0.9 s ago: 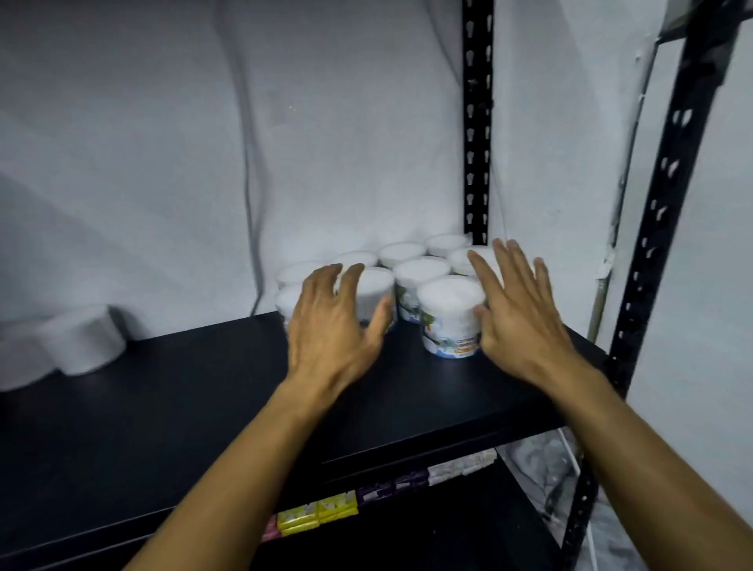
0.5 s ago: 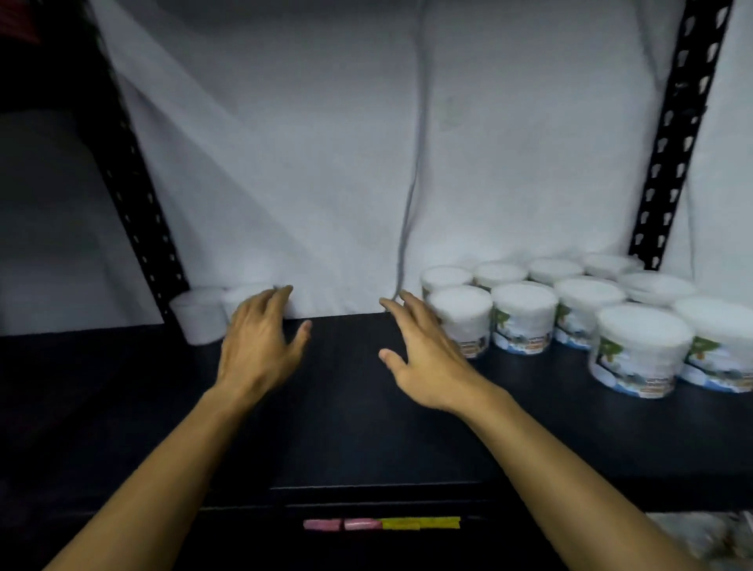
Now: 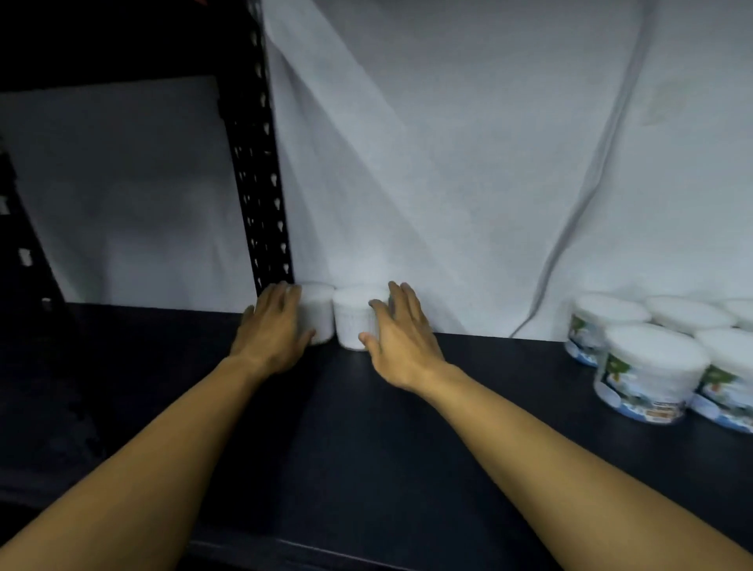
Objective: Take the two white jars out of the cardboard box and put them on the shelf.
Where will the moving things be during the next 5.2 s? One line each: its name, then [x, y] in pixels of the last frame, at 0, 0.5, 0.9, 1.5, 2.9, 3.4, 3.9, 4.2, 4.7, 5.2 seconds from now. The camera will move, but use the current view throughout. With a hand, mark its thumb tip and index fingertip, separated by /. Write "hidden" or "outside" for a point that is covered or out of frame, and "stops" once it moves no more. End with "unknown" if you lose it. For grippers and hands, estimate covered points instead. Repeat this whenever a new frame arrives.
white cotton bud jar: [313, 312] [318, 315] [352, 340] [507, 443] [569, 491] [576, 491] [577, 483] [590, 490] stops
white cotton bud jar: [359, 316] [357, 319] [401, 345] [592, 455] [691, 509] [715, 517] [694, 496] [727, 512] [706, 501] [713, 496]
left hand: [311, 330]/[294, 284] [314, 315]/[314, 291] [352, 342]/[347, 314] [524, 469]/[520, 417] [643, 499]/[533, 412] [648, 497]/[546, 401] [632, 487]/[559, 410] [628, 503]/[586, 421] [661, 492]/[546, 419] [611, 487]/[571, 426]
right hand: [366, 328]/[376, 294] [354, 322]/[354, 294] [406, 349]/[399, 307] [608, 509]/[591, 435] [723, 526]/[710, 460] outside/[748, 427] [730, 508]/[718, 454] outside/[736, 468] [744, 509]/[746, 461] outside

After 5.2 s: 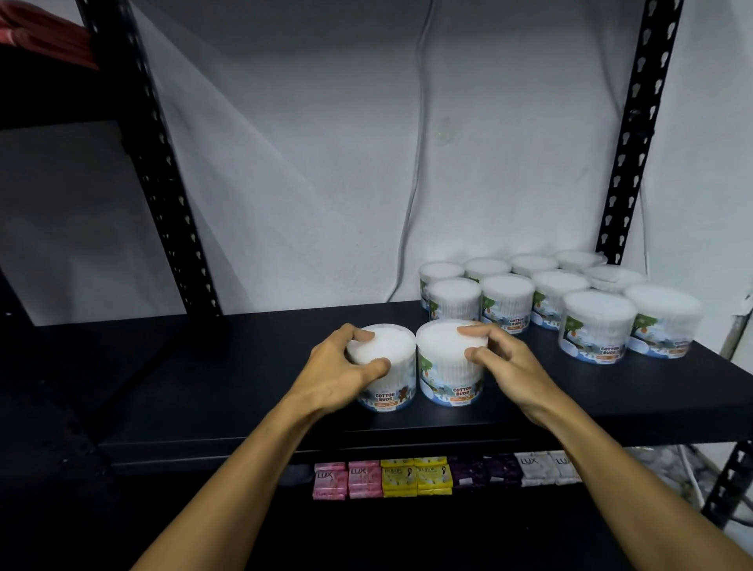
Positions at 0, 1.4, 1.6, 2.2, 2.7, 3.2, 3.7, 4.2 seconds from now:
white cotton bud jar: [385, 366] [386, 366] [385, 366] [410, 361] [462, 344] [473, 339] stops
white cotton bud jar: [452, 361] [451, 360] [450, 360] [477, 356] [526, 341] [536, 334] stops
left hand: [384, 360]/[373, 336] [392, 375]/[367, 327] [389, 380]/[369, 335] [415, 380]/[397, 336] [471, 360]/[447, 320] [483, 351]/[458, 313] stops
right hand: [464, 352]/[456, 335] [465, 361]/[482, 314] [456, 373]/[472, 325] [479, 368]/[486, 336] [528, 352]/[534, 323] [544, 346]/[545, 317] [546, 340]/[545, 311] [548, 339]/[545, 307]

